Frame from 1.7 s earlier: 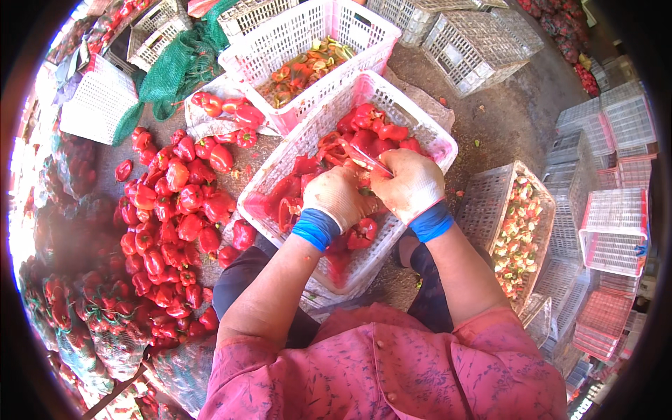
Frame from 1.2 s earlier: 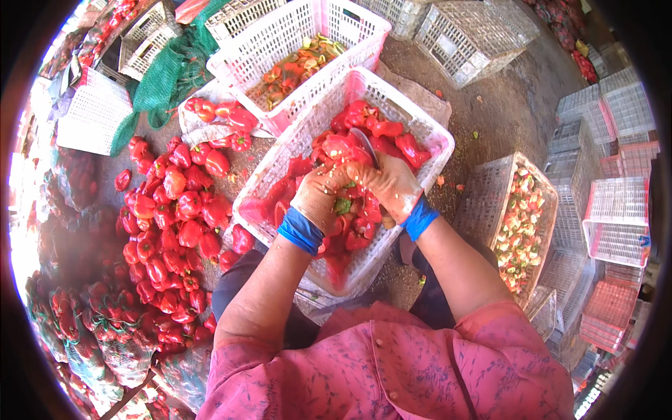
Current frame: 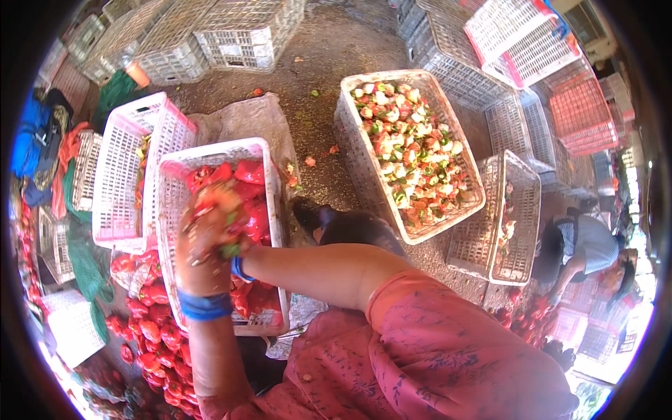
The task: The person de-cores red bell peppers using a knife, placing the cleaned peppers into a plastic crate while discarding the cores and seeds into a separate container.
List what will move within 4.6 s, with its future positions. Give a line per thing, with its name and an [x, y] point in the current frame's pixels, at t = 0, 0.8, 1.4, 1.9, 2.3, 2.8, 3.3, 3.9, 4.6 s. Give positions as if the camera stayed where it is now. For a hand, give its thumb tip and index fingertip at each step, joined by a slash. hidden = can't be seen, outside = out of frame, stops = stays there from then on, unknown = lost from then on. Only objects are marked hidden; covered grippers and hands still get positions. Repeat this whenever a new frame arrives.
curved knife with wooden handle: hidden [207, 237] [221, 236] [214, 237] [188, 293] [164, 292] [175, 256] [187, 245] [300, 112]
red bell pepper: hidden hidden [198, 350] [196, 351] [160, 360] [153, 301] [155, 290] [154, 274] [232, 237]
pale seedy pepper core: hidden hidden hidden hidden hidden hidden hidden [173, 258] [262, 96]
left hand: [217, 216]/[222, 192] [161, 361]/[172, 362] [198, 361]/[211, 355] [193, 354]/[197, 351] [162, 365]/[154, 353] [166, 308]/[139, 301] [151, 302]/[142, 275] [151, 282]/[151, 265] [251, 257]/[234, 253]
right hand: [202, 251]/[204, 255] [187, 230]/[187, 235] [205, 238]/[211, 228] [200, 240]/[212, 231] [177, 295]/[189, 292] [164, 307]/[179, 296] [166, 268]/[175, 269] [171, 249]/[181, 254] [283, 86]/[282, 103]

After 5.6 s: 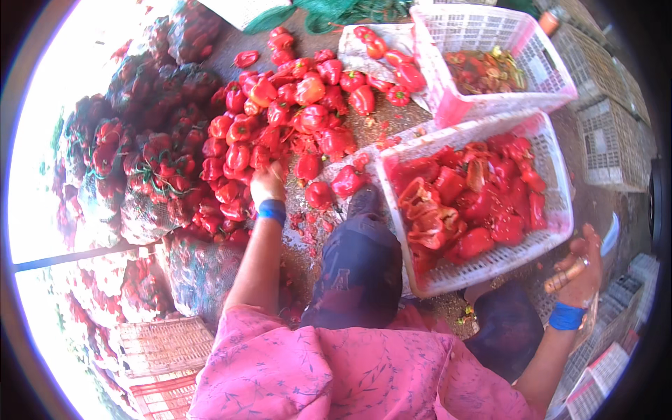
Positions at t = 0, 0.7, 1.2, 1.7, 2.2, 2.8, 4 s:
curved knife with wooden handle: [588, 257] [499, 202] [500, 201] [503, 204] [494, 210] [525, 222] [483, 184]
handful of red pepper scraps: hidden hidden [298, 140] [302, 145] [306, 146] [423, 141] hidden
left hand: [281, 168]/[275, 170] [306, 143]/[292, 136] [318, 141]/[296, 139] [314, 152]/[308, 149] [315, 150]/[305, 149] [419, 157]/[424, 134] [274, 181]/[267, 186]
right hand: [595, 236]/[583, 228] [497, 183]/[493, 192] [492, 182]/[491, 194] [495, 185]/[495, 199] [487, 191]/[486, 200] [536, 191]/[530, 192] [482, 183]/[481, 179]

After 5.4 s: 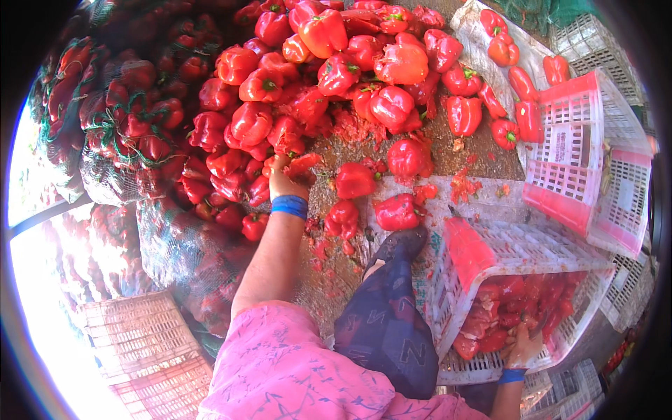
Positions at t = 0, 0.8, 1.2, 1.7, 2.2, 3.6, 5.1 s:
curved knife with wooden handle: [520, 328] [521, 335] [544, 355] [552, 362] [559, 368] [556, 357] hidden
broken red bell pepper: [298, 165] [308, 149] [514, 275] [563, 390] [563, 359] [562, 338] hidden
left hand: [284, 155]/[294, 155] [313, 153]/[291, 144] [488, 287]/[520, 261] [545, 382]/[573, 387] [542, 359]/[574, 353] [557, 336]/[553, 322] [351, 196]/[339, 184]
right hand: [524, 324]/[526, 319] [526, 329]/[528, 324] [546, 345]/[550, 328] [559, 403]/[574, 389] [557, 375]/[552, 365] [556, 361]/[564, 345] [533, 411]/[532, 406]

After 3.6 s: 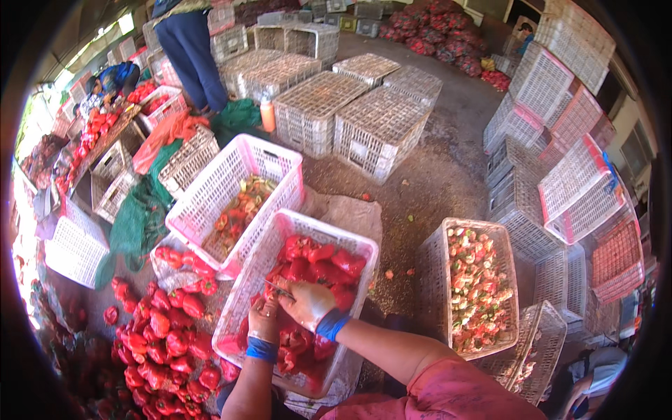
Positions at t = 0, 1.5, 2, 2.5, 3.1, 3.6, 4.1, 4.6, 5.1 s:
curved knife with wooden handle: [286, 295] hidden [305, 306] [297, 303] [292, 277] [279, 292] [284, 326] [279, 290] [289, 285]
red bell pepper with green stem: [230, 369] [230, 369] [235, 353] [206, 365] [242, 294] [250, 295] [234, 305] [248, 291] [270, 288]
left hand: [272, 295]/[277, 293] [192, 380]/[190, 381] [248, 365]/[228, 353] [202, 361]/[190, 356] [261, 308]/[233, 279] [270, 303]/[245, 282] [225, 294]/[214, 282] [244, 300]/[234, 265] [269, 300]/[279, 281]
right hand: [281, 298]/[280, 287] [469, 241]/[472, 240] [295, 309]/[297, 303] [282, 310]/[285, 309] [273, 286]/[281, 297] [268, 301]/[283, 307] [273, 330]/[285, 328] [262, 304]/[264, 270] [271, 310]/[276, 272]

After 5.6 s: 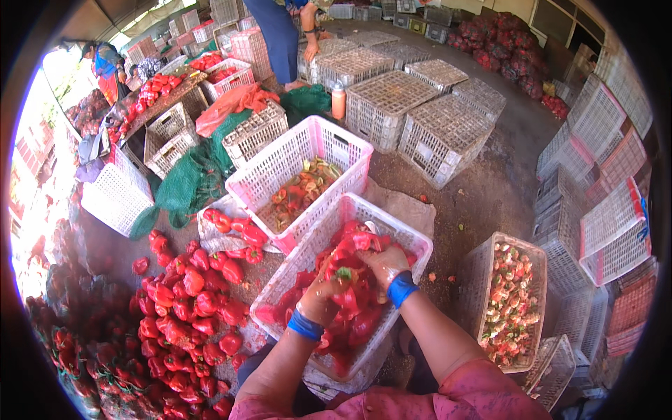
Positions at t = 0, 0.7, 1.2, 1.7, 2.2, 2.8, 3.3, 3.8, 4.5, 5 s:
curved knife with wooden handle: [374, 235] [362, 270] [365, 274] [394, 252] [403, 268] [410, 282] [359, 297] [280, 295] [348, 272] [357, 276]
red bell pepper with green stem: [348, 268] [349, 269] [326, 288] [342, 318] hidden hidden hidden hidden hidden hidden
pale seedy pepper core: hidden hidden [342, 280] [368, 244] hidden hidden hidden hidden hidden hidden
red bell pepper: hidden [215, 350] [215, 350] [215, 350] [215, 350] [214, 349] [208, 341] [245, 290] [316, 270] [328, 270]
left hand: [344, 282]/[351, 260] [365, 299]/[344, 247] [323, 282]/[335, 256] [346, 347]/[349, 328] [334, 309]/[318, 290] [226, 353]/[205, 350] [209, 338]/[202, 338] [263, 305]/[228, 272] [315, 266]/[310, 254] [330, 276]/[324, 263]
right hand: [361, 250]/[370, 257] [347, 283]/[350, 283] [355, 281]/[340, 277] [390, 242]/[376, 253] [522, 272]/[526, 269] [397, 265]/[405, 256] [345, 278]/[353, 281] [269, 306]/[279, 317] [332, 268]/[329, 262] [342, 273]/[337, 278]

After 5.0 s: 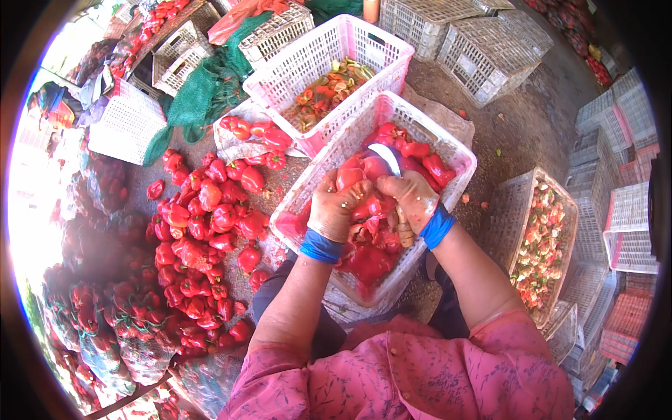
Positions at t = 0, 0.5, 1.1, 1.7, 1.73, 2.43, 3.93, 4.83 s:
curved knife with wooden handle: [397, 184] [417, 165] [384, 184] [409, 181] [410, 173] [376, 184] [417, 209] [325, 198]
red bell pepper: [249, 257] [249, 257] [249, 257] [249, 257] [249, 257] [249, 257] [256, 254] [292, 196]
left hand: [365, 181]/[357, 166] [337, 160]/[354, 160] [362, 174]/[376, 169] [361, 183]/[365, 184] [358, 184]/[363, 188] [362, 183]/[367, 178] [256, 266]/[248, 253] [308, 208]/[273, 175]
right hand: [380, 178]/[373, 184] [396, 169]/[405, 143] [375, 187]/[381, 177] [398, 167]/[391, 185] [395, 167]/[391, 184] [372, 193]/[378, 193] [402, 189]/[410, 199] [312, 207]/[319, 216]

